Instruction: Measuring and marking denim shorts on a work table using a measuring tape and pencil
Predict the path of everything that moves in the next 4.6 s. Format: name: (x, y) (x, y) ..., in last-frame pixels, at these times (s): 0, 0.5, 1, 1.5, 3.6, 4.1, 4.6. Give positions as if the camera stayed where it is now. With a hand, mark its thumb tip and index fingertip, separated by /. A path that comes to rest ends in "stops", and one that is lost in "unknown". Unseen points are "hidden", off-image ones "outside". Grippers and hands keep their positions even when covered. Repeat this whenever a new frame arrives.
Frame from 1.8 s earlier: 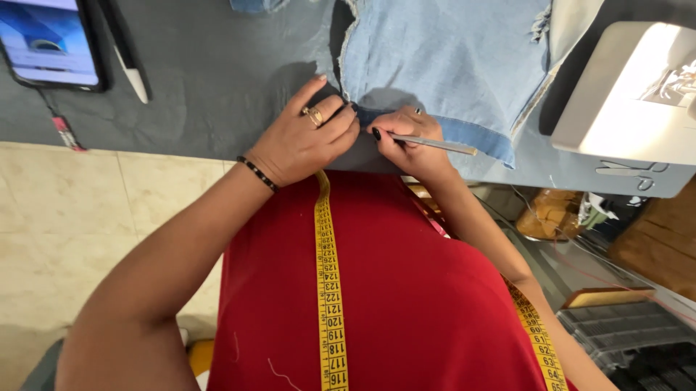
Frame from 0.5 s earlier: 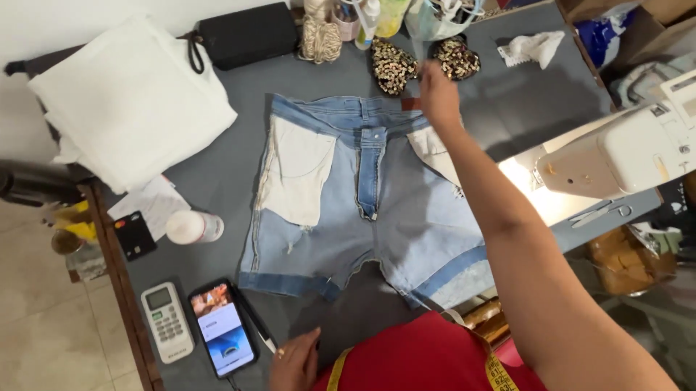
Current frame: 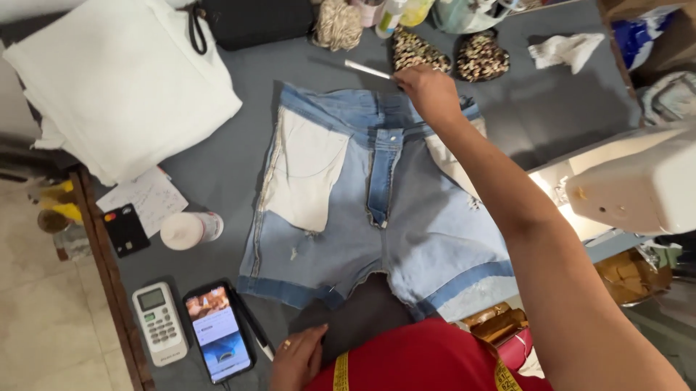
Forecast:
light blue denim shorts: (378, 201) (378, 201) (378, 228) (377, 230) (375, 201) (371, 209) (375, 217)
silver marking pencil: (372, 71) hidden hidden hidden (328, 69) hidden hidden
left hand: (317, 345)/(325, 327) (326, 341)/(322, 327) (327, 299)/(307, 294) (331, 302)/(332, 305) (337, 308)/(342, 319) (336, 319)/(335, 319) (228, 314)/(183, 303)

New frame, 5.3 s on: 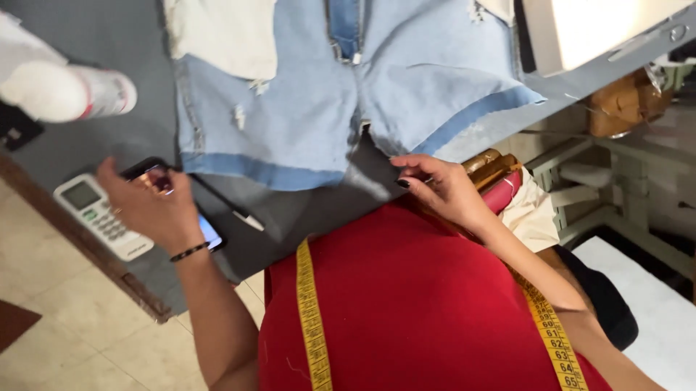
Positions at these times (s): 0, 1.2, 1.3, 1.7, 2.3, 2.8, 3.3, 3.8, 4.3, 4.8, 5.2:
light blue denim shorts: (350, 71) (350, 71) (350, 71) (350, 61) (358, 60) (343, 57) (322, 51) (333, 75) (372, 76) (392, 36) outside
left hand: (165, 179)/(116, 159) (163, 166)/(116, 154) (163, 166)/(113, 156) (183, 184)/(107, 174) (173, 179)/(103, 178) (181, 173)/(103, 165) (276, 159)/(285, 125) (336, 204)/(339, 185) (409, 174)/(367, 127) outside unknown
right hand: (406, 182)/(395, 163) (495, 122)/(495, 119) (485, 124)/(488, 122) (475, 129)/(485, 121) (475, 128)/(485, 122) (482, 116)/(491, 111) (472, 125)/(473, 143) (507, 97)/(515, 114) (628, 133)/(581, 74) (577, 111)/(584, 89) outside

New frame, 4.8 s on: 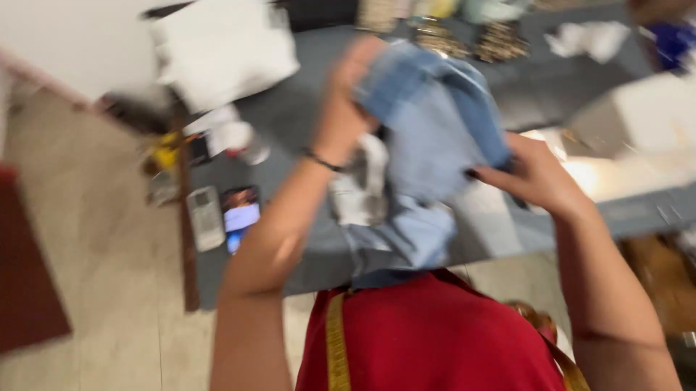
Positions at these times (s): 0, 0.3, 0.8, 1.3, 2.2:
light blue denim shorts: (419, 163) (377, 85) (341, 38) (344, 126) (333, 177)
left hand: (395, 81)/(394, 50) outside outside unknown
right hand: (475, 172)/(481, 163) (564, 94)/(557, 80) outside (544, 36)/(553, 27) (670, 221)/(649, 208)

